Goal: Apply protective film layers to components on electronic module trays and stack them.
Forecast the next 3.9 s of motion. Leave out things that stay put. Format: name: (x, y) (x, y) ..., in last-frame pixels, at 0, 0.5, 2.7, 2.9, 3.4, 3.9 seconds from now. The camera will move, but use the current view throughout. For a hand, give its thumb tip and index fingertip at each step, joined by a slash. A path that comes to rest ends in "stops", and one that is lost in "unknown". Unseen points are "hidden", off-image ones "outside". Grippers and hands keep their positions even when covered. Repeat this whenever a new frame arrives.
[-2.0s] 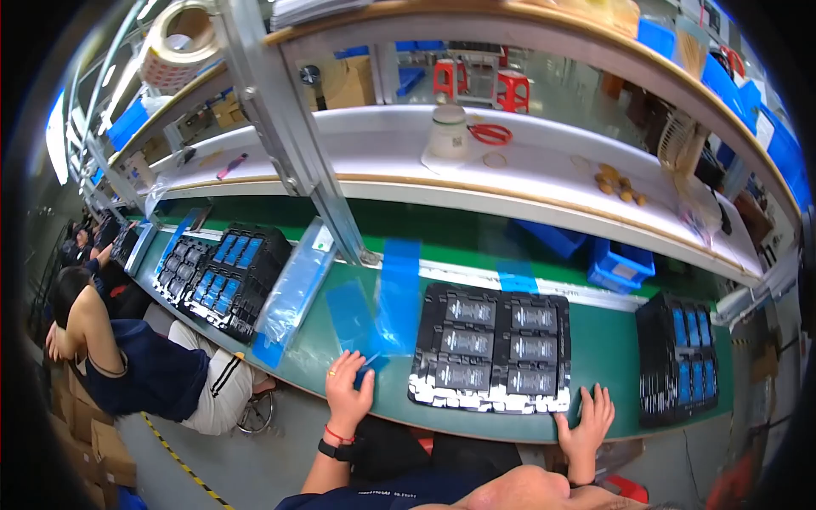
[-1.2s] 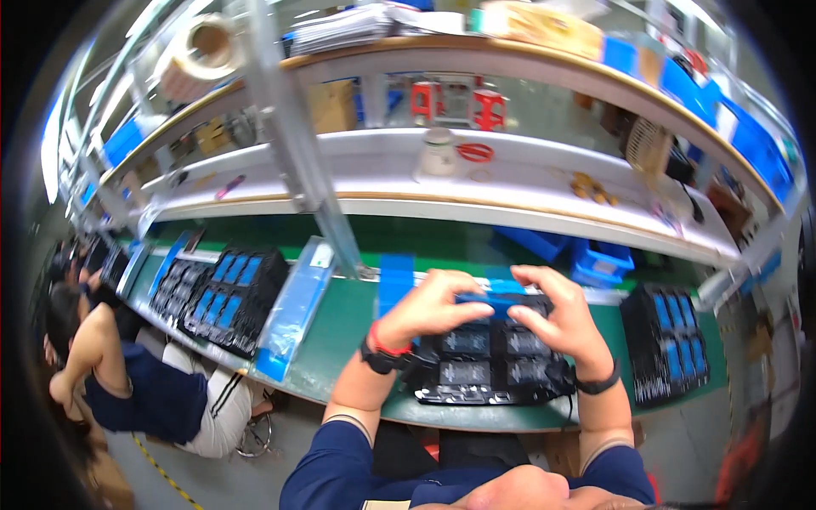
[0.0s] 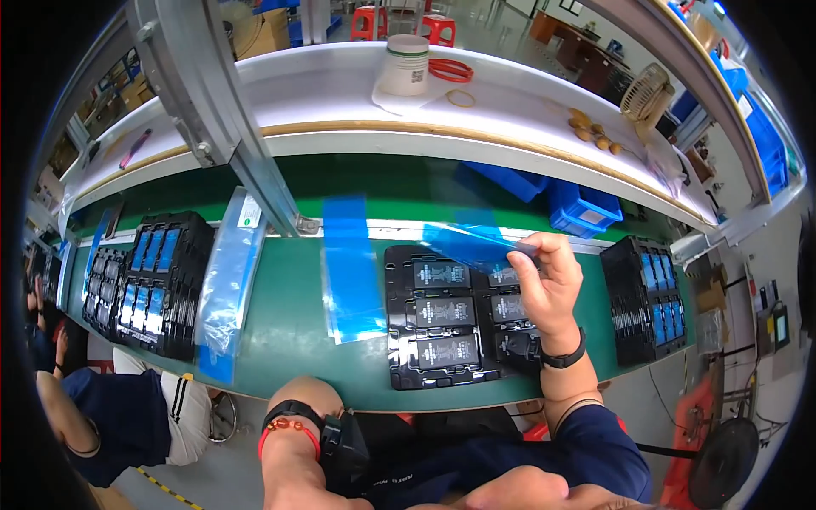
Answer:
clear backing sheet with blue films: (474, 245) (488, 236) (414, 186) (415, 187) (420, 187) (469, 206)
left hand: outside (429, 211)/(439, 190) (398, 202)/(403, 183) (398, 203)/(403, 183) (406, 201)/(408, 179) (451, 222)/(458, 184)
right hand: (509, 254)/(520, 247) (528, 251)/(536, 249) unknown

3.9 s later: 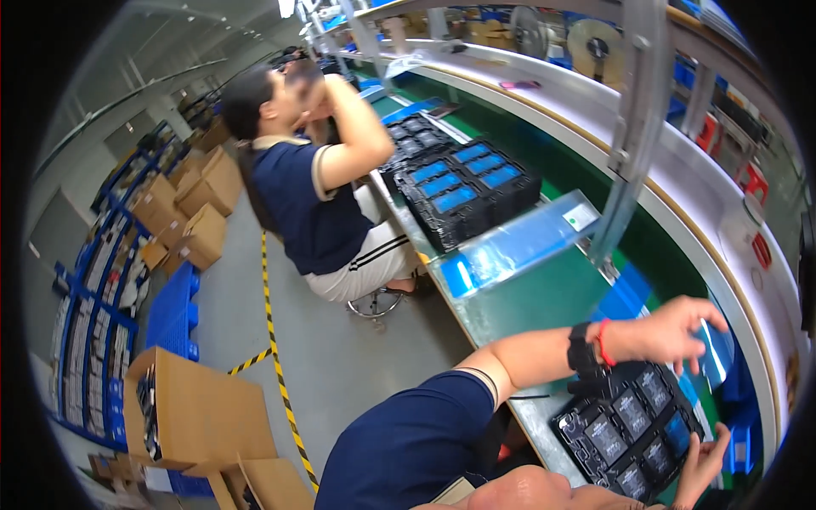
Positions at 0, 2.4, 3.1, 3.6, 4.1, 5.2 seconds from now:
clear backing sheet with blue films: (714, 351) (709, 367) (704, 345) (709, 338) (713, 338) (632, 347)
blue protective film: hidden (670, 470) (660, 453) stops
left hand: (699, 352)/(719, 331) (696, 366)/(720, 347) (693, 353)/(713, 325) (696, 354)/(716, 322) (695, 359)/(716, 325) (626, 352)/(643, 330)
right hand: (702, 435)/(717, 428) (676, 487)/(674, 493) (667, 461)/(667, 470) (668, 458)/(666, 468) (666, 459)/(665, 468) outside/(726, 504)

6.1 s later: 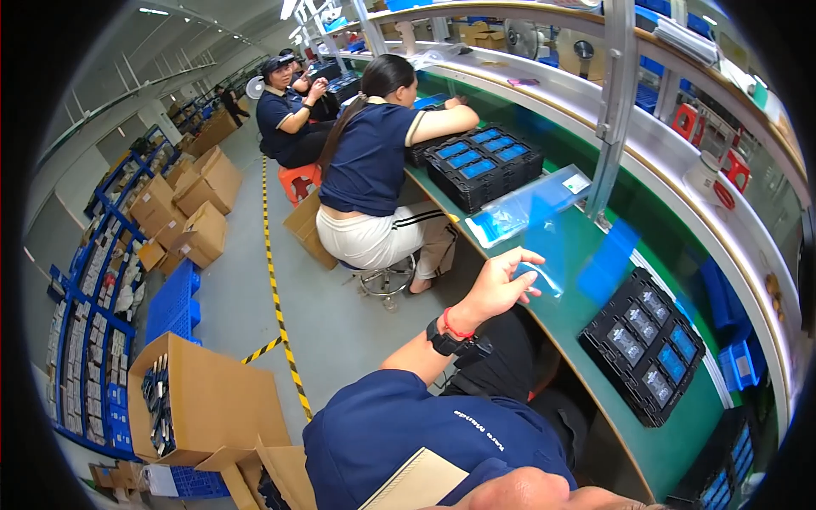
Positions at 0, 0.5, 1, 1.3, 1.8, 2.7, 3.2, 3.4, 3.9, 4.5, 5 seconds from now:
clear backing sheet with blue films: (546, 249) (555, 272) (604, 314) (620, 345) (612, 362) (596, 319) (578, 296) (578, 299) (577, 301) (571, 309) (581, 319)
left hand: (536, 275)/(542, 263) (545, 282)/(551, 272) (585, 328)/(596, 320) (599, 359)/(616, 336) (598, 380)/(609, 376) (559, 332)/(568, 343) (557, 316)/(559, 310) (556, 316)/(558, 312) (555, 317)/(558, 311) (553, 315)/(557, 311) (562, 330)/(569, 319)

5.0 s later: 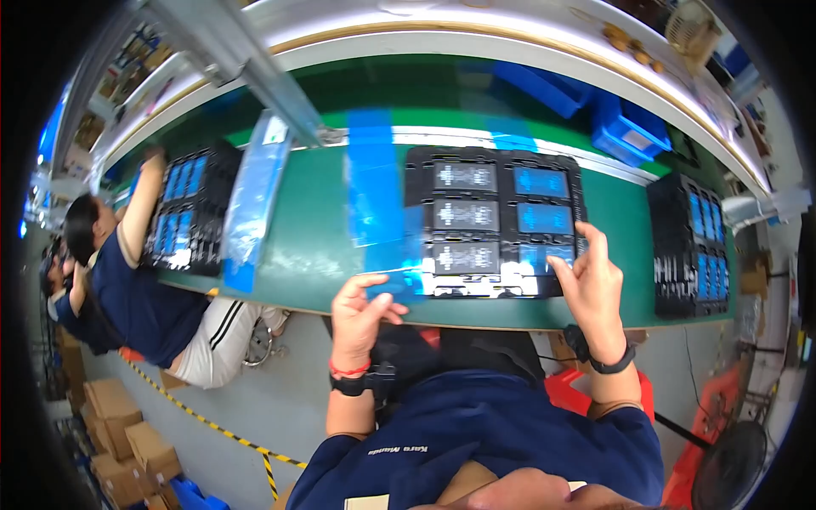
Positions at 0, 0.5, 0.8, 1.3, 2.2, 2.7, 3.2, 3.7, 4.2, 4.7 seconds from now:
clear backing sheet with blue films: (395, 265) (451, 302) (463, 290) (242, 154) (422, 126) (432, 129) (432, 142) (447, 144) (424, 159) (446, 180)
blue protective film: hidden hidden hidden (545, 169) (472, 175) (471, 178) (472, 179) (468, 181) (467, 178) (466, 174)
left hand: (387, 297)/(384, 278) (439, 324)/(438, 282) (459, 314)/(457, 308) (262, 210)/(259, 189) (428, 172)/(428, 150) (428, 174)/(428, 152) (429, 177)/(436, 161) (425, 178)/(437, 165) (414, 176)/(412, 126) (420, 185)/(424, 180)
right hand: (552, 264)/(573, 234) (480, 320)/(480, 304) (512, 304)/(516, 296) (589, 161)/(592, 171) (488, 167)/(498, 172) (488, 169)/(497, 174) (488, 172)/(496, 175) (486, 179)/(498, 178) (459, 180)/(456, 137) (483, 190)/(487, 181)

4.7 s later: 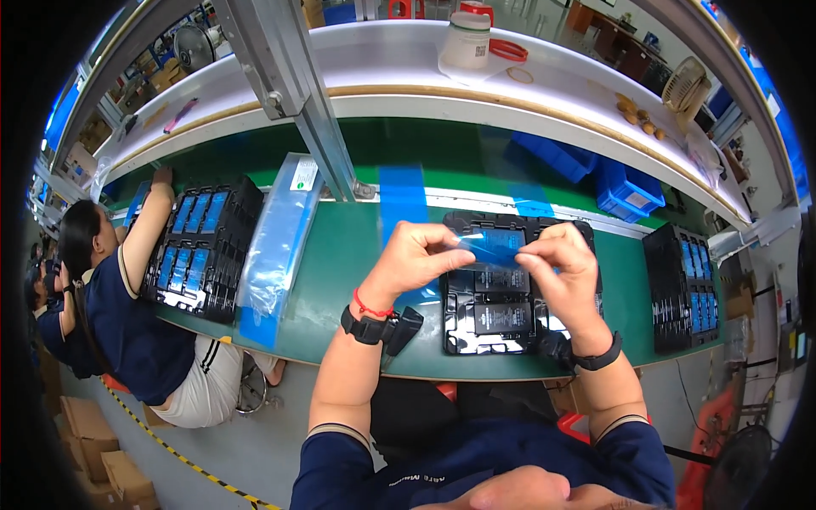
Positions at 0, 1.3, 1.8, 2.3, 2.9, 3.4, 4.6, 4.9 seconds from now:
clear backing sheet with blue films: (488, 247) (383, 197) (397, 206) (434, 233) (463, 277) (473, 375) (475, 369) (482, 371)
blue protective film: hidden hidden hidden hidden hidden (542, 286) (495, 371) (504, 361)
left hand: (463, 252)/(464, 246) (364, 196)/(354, 165) (383, 206)/(370, 167) (439, 247)/(434, 196) (457, 294)/(477, 249) (441, 366)/(455, 349) (494, 374)/(500, 373) (495, 383)/(495, 367)
right hand: (523, 258)/(528, 250) (518, 268)/(527, 275) (516, 273)/(527, 277) (460, 279)/(468, 267) (477, 278)/(476, 274) (542, 274)/(540, 276) (515, 342)/(520, 339) (527, 342)/(534, 341)

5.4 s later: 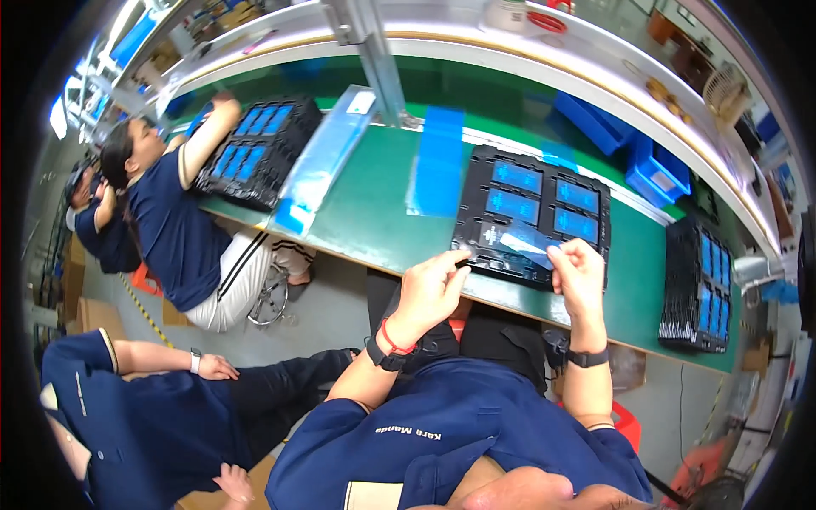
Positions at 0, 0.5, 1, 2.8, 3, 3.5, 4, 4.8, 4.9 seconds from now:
blue protective film: (529, 244) (511, 242) stops
left hand: (465, 271)/(467, 256) (476, 249)/(479, 232) (477, 250)/(480, 231) (547, 339)/(563, 315) (493, 261)/(497, 232) (372, 212)/(363, 200) (380, 224)/(372, 215) (418, 226)/(407, 215) (423, 229)/(412, 218)
right hand: (549, 251)/(555, 257) (532, 241)/(539, 248) (530, 245)/(536, 249) (541, 327)/(534, 310) (599, 358)/(590, 355) (610, 405)/(608, 403) (586, 396)/(587, 396) (622, 330)/(617, 324) (634, 303)/(633, 292)

